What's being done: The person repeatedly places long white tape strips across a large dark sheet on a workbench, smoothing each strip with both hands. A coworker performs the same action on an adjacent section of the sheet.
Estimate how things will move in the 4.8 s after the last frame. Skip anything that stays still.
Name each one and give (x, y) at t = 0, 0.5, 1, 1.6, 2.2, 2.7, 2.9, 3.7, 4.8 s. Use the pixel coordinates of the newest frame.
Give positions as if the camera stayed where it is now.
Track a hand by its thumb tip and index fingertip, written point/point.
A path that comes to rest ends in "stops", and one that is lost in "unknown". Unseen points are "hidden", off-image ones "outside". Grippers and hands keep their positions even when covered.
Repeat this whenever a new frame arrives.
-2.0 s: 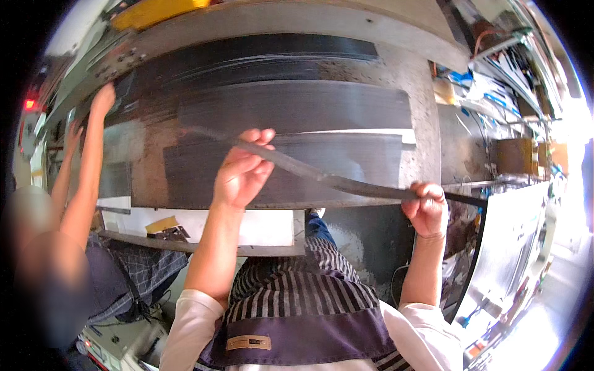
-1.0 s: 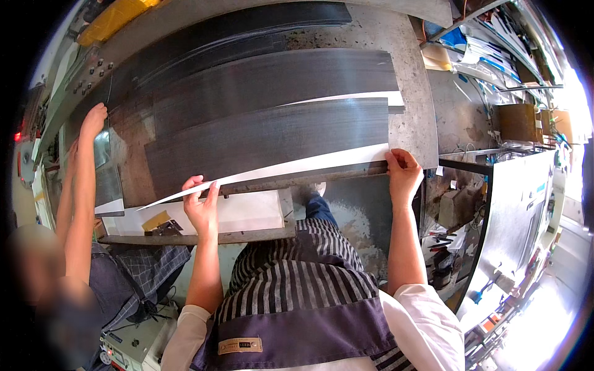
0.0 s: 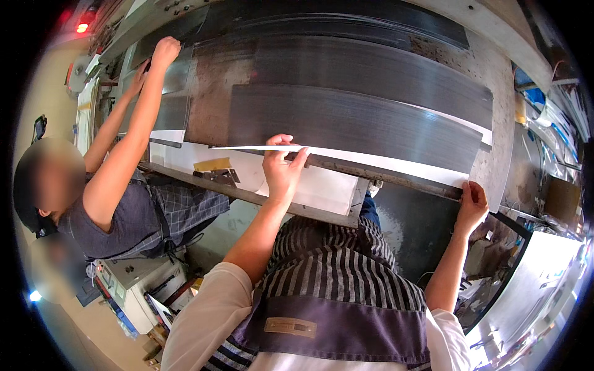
tapered white-backed strip: (357, 158) (358, 158) (342, 153) (330, 149) (335, 149) (344, 148) (340, 149) (360, 164) (353, 157)
left hand: (306, 150)/(299, 146) (306, 150)/(297, 148) (311, 149)/(296, 141) (260, 139)/(223, 120) (311, 169)/(308, 141) (264, 142)/(261, 125) (292, 111)/(281, 86) (305, 121)/(296, 89) (233, 110)/(222, 101)
right hand: (468, 183)/(469, 184) (466, 185)/(472, 188) (356, 170)/(349, 155) (360, 167)/(353, 153) (359, 166)/(353, 153) (360, 166)/(354, 152) (361, 166)/(352, 153) (444, 147)/(448, 146) (493, 162)/(489, 159)

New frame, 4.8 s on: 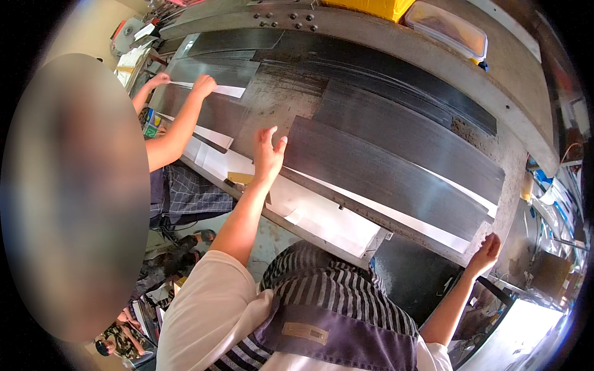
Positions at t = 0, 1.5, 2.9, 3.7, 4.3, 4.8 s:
tapered white-backed strip: (381, 209) (414, 174) (492, 211) stops
long dark sheet: (385, 179) (418, 144) (411, 137) stops
long dark sheet: (399, 70) (399, 70) (425, 104) (385, 186) (388, 180) (388, 180)
left hand: (288, 135)/(280, 124) (327, 111)/(319, 103) (419, 111)/(417, 118) (301, 173)/(278, 161) (386, 229)/(392, 208) (372, 207)/(377, 193)
right hand: (492, 234)/(490, 232) (495, 205)/(498, 202) (505, 166)/(504, 164) (473, 229)/(482, 224) (441, 120)/(442, 110) (455, 115)/(454, 109)

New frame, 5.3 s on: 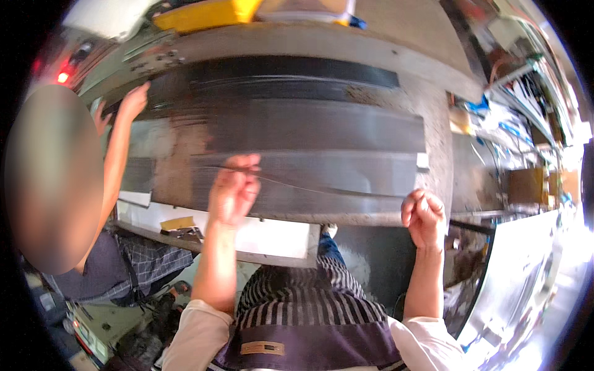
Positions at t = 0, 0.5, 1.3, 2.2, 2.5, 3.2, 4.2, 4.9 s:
tapered white-backed strip: (306, 186) (319, 200) (322, 202) (308, 203) (308, 203) (283, 204) (281, 207) (309, 203)
left hand: (241, 178)/(244, 160) (250, 203)/(249, 197) (259, 203)/(253, 201) (263, 204)/(257, 202) (262, 204)/(254, 202) (227, 199)/(190, 200) (219, 210)/(219, 198) (204, 196)/(205, 189)
right hand: (418, 205)/(411, 196) (411, 204)/(411, 202) (411, 202)/(414, 203) (414, 202)/(416, 203) (412, 203)/(418, 203) (312, 215)/(304, 204) (315, 211)/(308, 203) (411, 195)/(415, 190)

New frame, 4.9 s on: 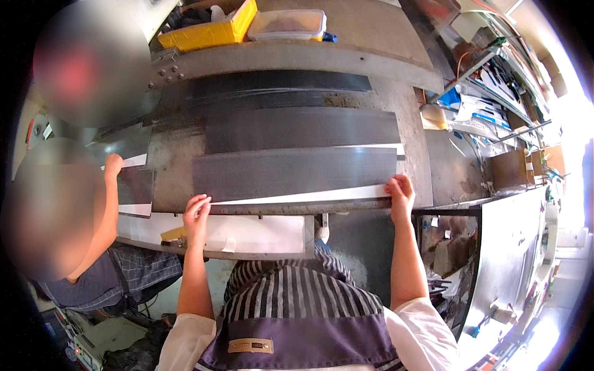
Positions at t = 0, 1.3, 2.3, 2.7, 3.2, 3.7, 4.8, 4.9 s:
long dark sheet: (297, 173) (316, 168) hidden hidden hidden hidden hidden hidden
tapered white-backed strip: (302, 197) (314, 193) hidden hidden hidden hidden hidden hidden
long dark sheet: (278, 81) (285, 91) (295, 187) (294, 181) stops
tapered white-backed strip: hidden hidden hidden hidden (254, 95) (282, 148) (312, 202) (312, 203)
left hand: (203, 204)/(204, 197) (313, 153)/(311, 136) (206, 195)/(173, 200) (265, 208)/(260, 196) (275, 223)/(279, 214) (283, 180)/(280, 163) (231, 208)/(227, 207) (232, 208)/(227, 207)
right hand: (393, 182)/(396, 177) (367, 93)/(376, 88) (391, 189)/(398, 183) (346, 126)/(348, 121) (317, 103)/(318, 96) (347, 131)/(343, 123) (393, 198)/(396, 198) (393, 197)/(396, 198)

